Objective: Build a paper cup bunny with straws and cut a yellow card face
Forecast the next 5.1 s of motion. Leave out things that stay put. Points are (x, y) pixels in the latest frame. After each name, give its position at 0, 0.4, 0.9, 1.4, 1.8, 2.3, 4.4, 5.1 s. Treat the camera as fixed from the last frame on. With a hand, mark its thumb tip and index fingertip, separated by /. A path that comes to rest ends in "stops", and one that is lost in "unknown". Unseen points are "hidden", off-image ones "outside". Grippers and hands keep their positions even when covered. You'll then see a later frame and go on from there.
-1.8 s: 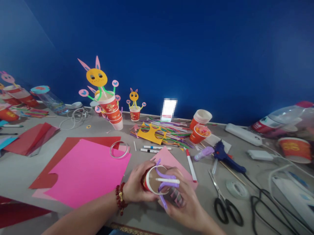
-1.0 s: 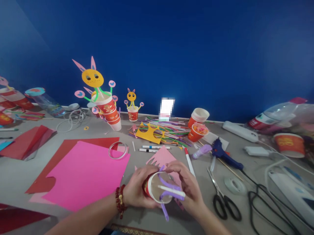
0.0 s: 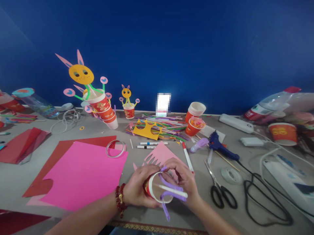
red paper cup with purple straw arms: (158, 187) (158, 187) (158, 187) (158, 187) (158, 187) (158, 187) (135, 176) (136, 172)
left hand: (165, 210)/(163, 172) (164, 210)/(162, 172) (164, 211)/(162, 172) (164, 211)/(162, 173) (164, 210)/(162, 172) (162, 210)/(162, 172) (129, 160)/(150, 167) (124, 159)/(150, 164)
right hand: (163, 171)/(163, 173) (162, 172)/(163, 172) (163, 171)/(163, 173) (162, 172)/(164, 174) (163, 173)/(164, 174) (163, 175)/(164, 175) (167, 156)/(166, 157) (168, 155)/(166, 158)

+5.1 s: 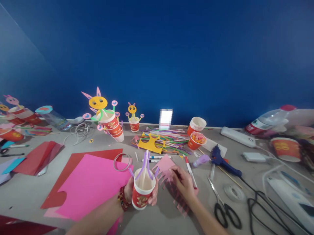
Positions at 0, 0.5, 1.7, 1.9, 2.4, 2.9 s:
red paper cup with purple straw arms: (143, 189) (149, 191) (153, 189) (153, 188) (157, 198) (157, 200)
left hand: (132, 175)/(155, 181) (139, 197)/(156, 178) (148, 217)/(153, 174) (148, 218)/(154, 174) (146, 230)/(156, 180) (150, 232)/(160, 185)
right hand: (172, 171)/(170, 174) (170, 172)/(169, 175) (161, 206)/(156, 206) (160, 206)/(155, 207) (164, 186)/(163, 185) (162, 186)/(162, 186)

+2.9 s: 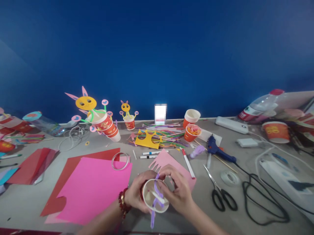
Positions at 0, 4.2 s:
red paper cup with purple straw arms: (155, 195) (139, 186)
left hand: (150, 226)/(157, 180) (122, 187)/(152, 177)
right hand: (159, 180)/(159, 181) (170, 187)/(161, 165)

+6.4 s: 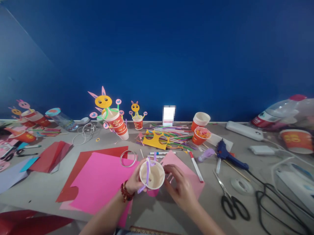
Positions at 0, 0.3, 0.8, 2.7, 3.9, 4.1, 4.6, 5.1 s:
red paper cup with purple straw arms: (152, 175) (154, 177) (155, 178) (156, 180) (160, 191) stops
left hand: (148, 193)/(159, 164) (146, 200)/(154, 163) (148, 201)/(151, 162) unknown
right hand: (166, 177)/(163, 173) (170, 183)/(167, 174) (170, 187)/(167, 173) (163, 198)/(159, 194) (165, 176)/(162, 174) stops

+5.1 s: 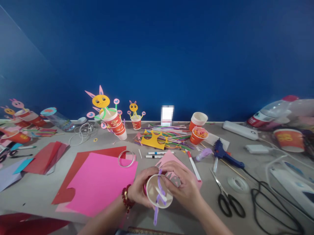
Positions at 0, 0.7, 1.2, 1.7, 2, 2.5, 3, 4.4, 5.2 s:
red paper cup with purple straw arms: (158, 191) (159, 191) (159, 190) (151, 184) (146, 181) (144, 181) (145, 181) hidden (149, 185)
right hand: (164, 176)/(160, 174) (164, 177)/(161, 173) (175, 169)/(172, 171) (179, 163)/(181, 176) (180, 168)/(178, 172) (190, 169)/(193, 181) (202, 176)/(202, 176) (183, 166)/(179, 171) (179, 165)/(176, 168)

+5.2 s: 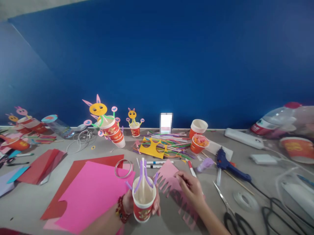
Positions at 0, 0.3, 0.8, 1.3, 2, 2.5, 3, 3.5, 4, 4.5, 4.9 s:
red paper cup with purple straw arms: (144, 199) (144, 199) (143, 196) (152, 200) (152, 199) (155, 199) (161, 205) (167, 215) (167, 215) (167, 215) (165, 206)
left hand: (131, 187)/(155, 186) (130, 187)/(155, 184) (130, 188)/(155, 185) (139, 221)/(156, 184) (142, 228)/(153, 178) (145, 231)/(156, 181) outside/(160, 183) outside/(166, 193) outside/(166, 194) outside/(165, 190) outside/(164, 186)
right hand: (178, 176)/(175, 180) (176, 176)/(175, 182) (177, 174)/(176, 181) (174, 176)/(174, 184) (172, 178)/(173, 185) (173, 180)/(172, 184) (173, 196)/(168, 189) (172, 196)/(171, 195) (172, 196)/(172, 198) (171, 195)/(172, 198) (175, 194)/(171, 193)

